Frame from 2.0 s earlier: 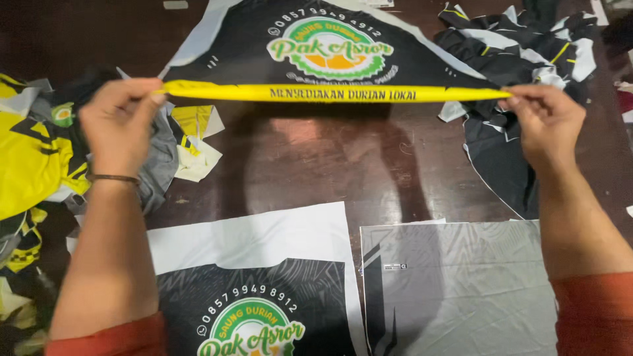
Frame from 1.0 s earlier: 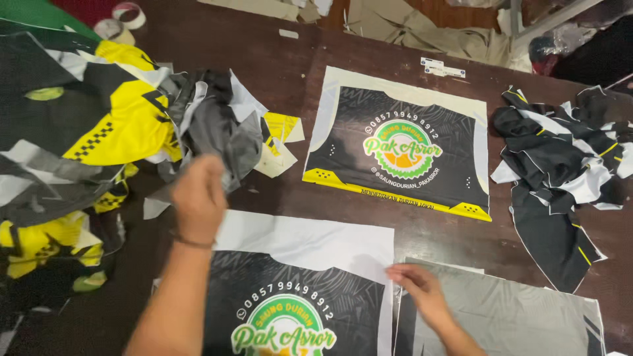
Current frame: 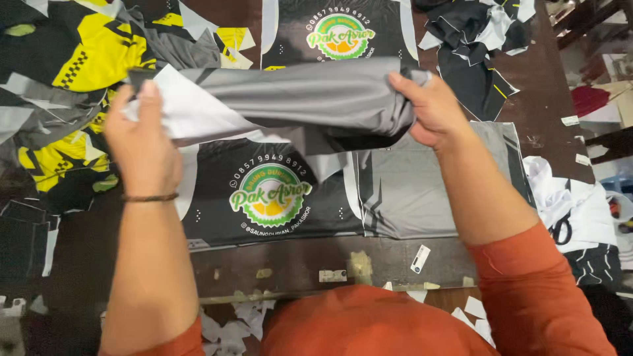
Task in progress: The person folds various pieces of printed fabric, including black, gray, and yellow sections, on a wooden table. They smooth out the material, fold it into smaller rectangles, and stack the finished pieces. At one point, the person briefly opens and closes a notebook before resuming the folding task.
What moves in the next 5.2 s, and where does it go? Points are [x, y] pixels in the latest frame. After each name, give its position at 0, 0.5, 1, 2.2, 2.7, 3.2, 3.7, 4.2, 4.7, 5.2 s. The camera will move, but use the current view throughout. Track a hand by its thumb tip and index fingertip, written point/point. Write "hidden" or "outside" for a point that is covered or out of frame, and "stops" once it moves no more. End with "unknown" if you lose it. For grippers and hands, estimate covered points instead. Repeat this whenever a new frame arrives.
black and gray V-neck jersey panel: [282, 107] [325, 204] [343, 216] [331, 150] [359, 109] [460, 107] [451, 182] [454, 179] [442, 173] [442, 173]
black and gray V-neck jersey panel: [180, 47] [180, 47] [180, 47] [180, 47] [180, 47] [180, 47] [180, 47] [180, 47] [180, 47] [185, 70]
left hand: [149, 92]/[132, 87] [226, 302]/[226, 300] [264, 260]/[252, 259] [215, 141]/[218, 134] [235, 64]/[225, 51] [337, 133]/[337, 124] [377, 261]/[375, 239] [344, 245]/[344, 233] [211, 225]/[215, 219] [162, 239]/[171, 236]
right hand: [391, 82]/[385, 83] [407, 229]/[416, 229] [406, 248]/[412, 247] [438, 127]/[451, 131] [499, 57]/[512, 58] outside [531, 234]/[533, 218] [441, 243]/[437, 231] [348, 230]/[340, 221] [224, 119]/[221, 115]

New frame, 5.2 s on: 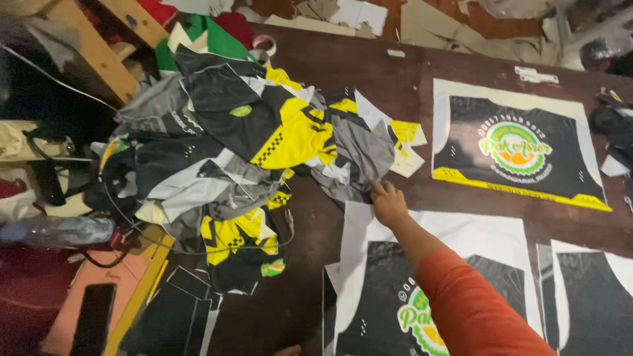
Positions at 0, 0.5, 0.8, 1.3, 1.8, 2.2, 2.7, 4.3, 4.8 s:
black and gray V-neck jersey panel: [358, 158] [347, 166] [397, 317] [359, 328] [358, 310] [358, 304] [359, 305] outside outside
left hand: [303, 333]/[307, 328] [336, 238]/[361, 231] [348, 282]/[346, 279] outside outside [329, 308]/[318, 284] outside/[295, 355] outside/[416, 341] outside
right hand: [380, 209]/[374, 202] [429, 212]/[411, 213] outside outside [433, 334]/[434, 333] outside [430, 331]/[436, 331] outside outside

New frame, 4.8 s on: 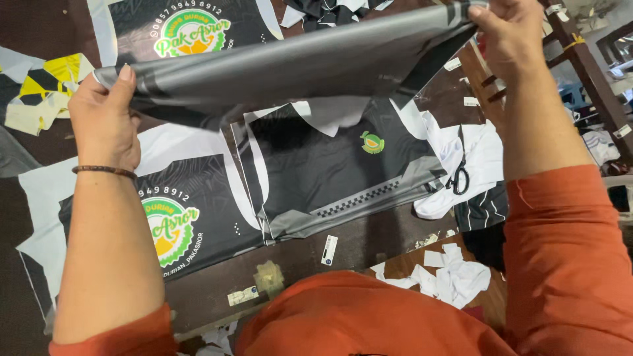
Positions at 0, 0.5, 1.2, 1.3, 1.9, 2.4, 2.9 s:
black and gray V-neck jersey panel: [297, 74] [347, 140] [341, 162] [341, 160] [347, 164] [341, 159] [341, 159]
left hand: [129, 75]/[126, 82] [267, 223]/[263, 216] [278, 245]/[274, 247] [278, 247]/[275, 249] [274, 249]/[273, 251] [266, 275]/[267, 264] [250, 319]/[236, 298]
right hand: [470, 14]/outside [458, 143]/[458, 140] [424, 194]/[415, 181] [423, 189]/[419, 184] [430, 193]/[426, 193] [401, 224]/[400, 221] [389, 249]/[389, 228]

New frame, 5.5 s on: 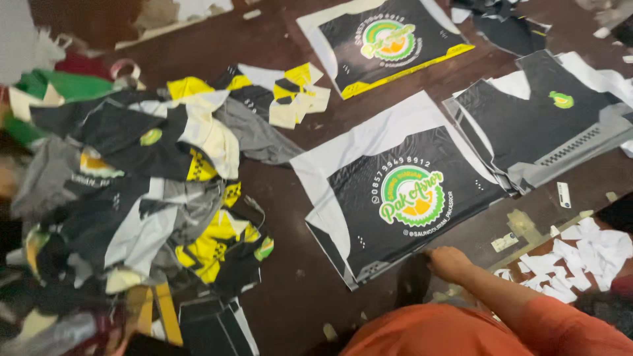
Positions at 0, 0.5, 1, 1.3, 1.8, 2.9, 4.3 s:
salmon-pink notebook: hidden hidden [450, 208] [493, 203] [475, 176] [476, 176] [466, 185]
right hand: [428, 270]/[434, 264] [411, 279]/[409, 271] [501, 221]/[482, 213] [506, 223]/[528, 216] [546, 156]/[538, 163] [541, 148]/[535, 143] [532, 152]/[528, 150]

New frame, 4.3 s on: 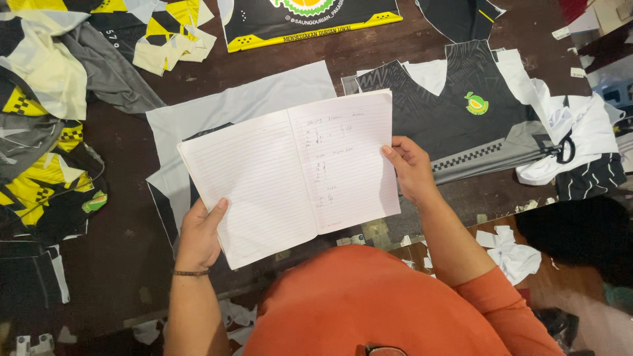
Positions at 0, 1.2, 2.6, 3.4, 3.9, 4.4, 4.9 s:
salmon-pink notebook: [297, 176] [302, 173] [329, 157] stops
left hand: [224, 203]/[226, 192] [220, 203]/[223, 192] [157, 208]/[96, 211] [197, 205]/[59, 248] [181, 207]/[59, 257] [184, 200]/[50, 245] [197, 197]/[73, 220]
right hand: [385, 153]/[384, 149] [388, 153]/[388, 149] [403, 152]/[402, 149] stops

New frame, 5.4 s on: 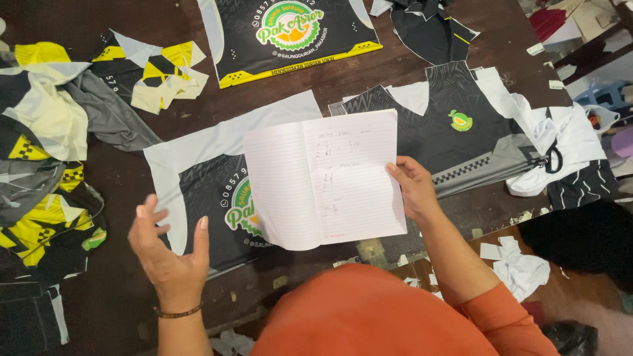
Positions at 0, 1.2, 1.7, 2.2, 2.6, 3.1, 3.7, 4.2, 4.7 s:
salmon-pink notebook: [322, 179] [340, 200] [356, 212] [318, 235] [237, 252] outside outside outside hidden
left hand: [203, 226]/[142, 215] [296, 238]/[272, 210] [345, 251]/[341, 228] [314, 270]/[316, 245] [251, 294]/[245, 277] outside outside [83, 163]/[80, 155] [106, 125]/[107, 119]
right hand: [391, 172]/[390, 170] [384, 189]/[380, 186] [395, 194]/[391, 191] [360, 225]/[350, 212] [287, 247]/[281, 234] [225, 264]/[221, 249] [234, 254]/[230, 240] [263, 265]/[262, 253] unknown

